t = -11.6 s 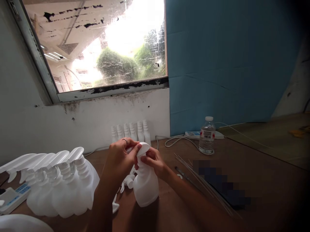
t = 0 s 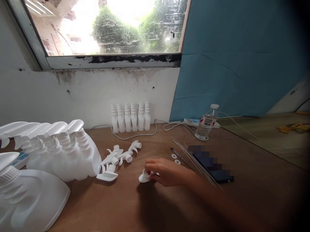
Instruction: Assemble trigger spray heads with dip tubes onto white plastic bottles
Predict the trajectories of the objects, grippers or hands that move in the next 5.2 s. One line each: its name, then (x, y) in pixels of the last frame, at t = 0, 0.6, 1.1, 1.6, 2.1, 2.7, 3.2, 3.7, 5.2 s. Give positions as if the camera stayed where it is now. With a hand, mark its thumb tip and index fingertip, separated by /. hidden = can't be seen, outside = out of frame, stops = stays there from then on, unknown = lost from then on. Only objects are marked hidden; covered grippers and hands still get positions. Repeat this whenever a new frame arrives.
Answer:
white trigger spray head: (145, 177) (146, 176) (146, 176) (146, 174) (147, 176) (147, 177) (146, 177) (147, 176) (158, 176)
right hand: (152, 177)/(149, 177) (151, 176)/(145, 173) (151, 178)/(146, 174) (152, 178)/(149, 179) (153, 178)/(149, 180) (154, 178)/(147, 179) (154, 177)/(147, 181) (155, 178)/(147, 176) (188, 154)/(188, 157)

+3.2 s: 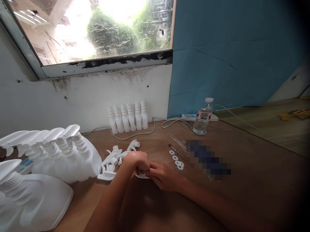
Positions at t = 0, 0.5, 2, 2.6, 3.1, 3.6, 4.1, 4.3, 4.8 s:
white trigger spray head: (142, 175) (144, 174) (154, 172) (161, 178) (160, 177) (160, 177) (160, 178) (159, 178) (156, 179)
translucent dip tube: hidden hidden (175, 143) (190, 143) (186, 148) (184, 156) (184, 152) (169, 147) (158, 148)
left hand: (142, 172)/(144, 173) (147, 170)/(148, 167) (156, 178)/(155, 173) (163, 186)/(160, 180) (161, 184)/(158, 179) (162, 185)/(159, 181) (162, 186)/(160, 181) (162, 186)/(159, 181) (162, 185)/(163, 175)
right hand: (150, 174)/(144, 178) (151, 175)/(144, 173) (185, 150)/(185, 152) (171, 159)/(169, 160) (168, 165)/(163, 167) (167, 167)/(164, 172) (166, 168)/(162, 174) (162, 170)/(160, 175) (158, 169)/(157, 178)

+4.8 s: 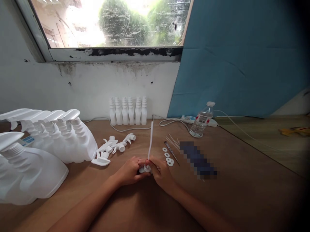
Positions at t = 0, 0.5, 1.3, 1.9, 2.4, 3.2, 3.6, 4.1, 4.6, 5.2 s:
white trigger spray head: (145, 169) (149, 164) (161, 150) (161, 149) (235, 91) (300, 68) (156, 110) (151, 118) (148, 115) (144, 114)
translucent dip tube: (151, 142) (158, 141) (152, 186) (155, 185) (179, 144) (197, 105) hidden hidden hidden hidden
white plastic bottle: (144, 111) (144, 111) (144, 111) (147, 113) (144, 139) (148, 149) (147, 149) (146, 147) (144, 143) (139, 142)
left hand: (149, 175)/(152, 166) (147, 169)/(146, 167) (147, 123)/(156, 118) (149, 102)/(149, 99) (150, 114)/(147, 110) (157, 134)/(153, 121) (154, 132)/(150, 126) (150, 131)/(145, 116) (143, 116)/(143, 110) (141, 115)/(142, 110)
right hand: (148, 160)/(146, 168) (156, 156)/(151, 155) (160, 150)/(156, 156) (160, 152)/(155, 157) (225, 104)/(201, 104) (264, 75)/(245, 73) (148, 117)/(152, 119) (147, 126)/(147, 126) (143, 125)/(140, 121) (140, 122)/(138, 119)

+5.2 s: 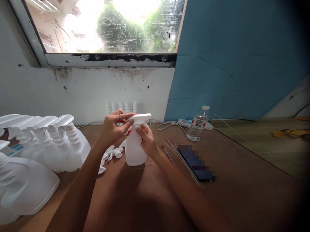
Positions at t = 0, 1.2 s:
right hand: (136, 128)/(134, 124) (134, 129)/(132, 130)

